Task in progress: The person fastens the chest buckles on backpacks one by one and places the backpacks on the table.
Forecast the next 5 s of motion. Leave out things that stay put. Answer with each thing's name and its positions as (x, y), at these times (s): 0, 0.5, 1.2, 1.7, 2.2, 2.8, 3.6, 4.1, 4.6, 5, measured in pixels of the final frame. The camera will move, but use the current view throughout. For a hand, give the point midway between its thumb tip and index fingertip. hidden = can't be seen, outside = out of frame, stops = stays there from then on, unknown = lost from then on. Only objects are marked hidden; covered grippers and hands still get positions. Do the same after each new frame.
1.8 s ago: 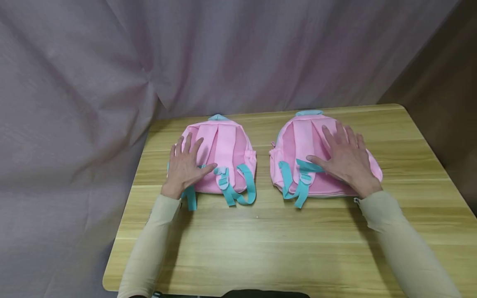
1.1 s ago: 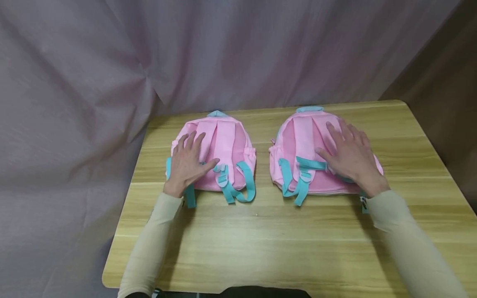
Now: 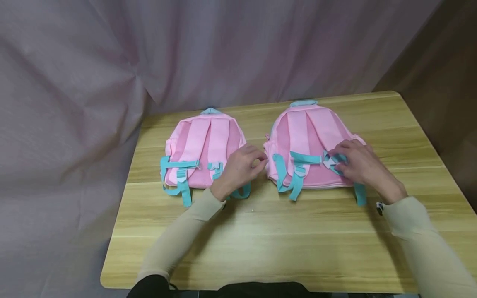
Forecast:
teal chest strap with pale pink buckle: (325, 160) (326, 161) (329, 161) (328, 159) (326, 159) (322, 154) (319, 152) stops
left hand: (274, 160) (304, 158) (332, 162) (329, 162) (325, 162) (321, 155) stops
right hand: (338, 161) (339, 162) (338, 162) (338, 161) (339, 159) (335, 156) (330, 156) stops

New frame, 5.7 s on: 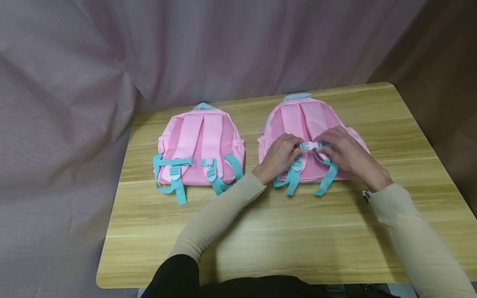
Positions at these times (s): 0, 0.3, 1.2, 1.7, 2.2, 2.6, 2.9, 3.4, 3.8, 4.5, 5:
left hand: (313, 148) (314, 148) (316, 152) (316, 152) (306, 149) (287, 149) (267, 151) (230, 147) (206, 149) (202, 159) (200, 157)
right hand: (322, 147) (322, 148) (325, 154) (319, 150) (305, 145) (287, 146) (265, 152) (244, 156) (232, 155) (219, 158) (216, 161)

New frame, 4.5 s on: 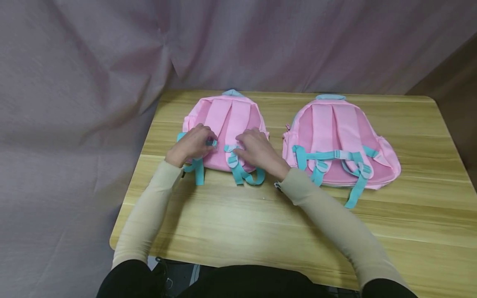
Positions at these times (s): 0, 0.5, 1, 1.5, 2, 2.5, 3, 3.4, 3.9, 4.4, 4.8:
right hand: (243, 148) (239, 150) (231, 147) (231, 148) (229, 146) (231, 143) stops

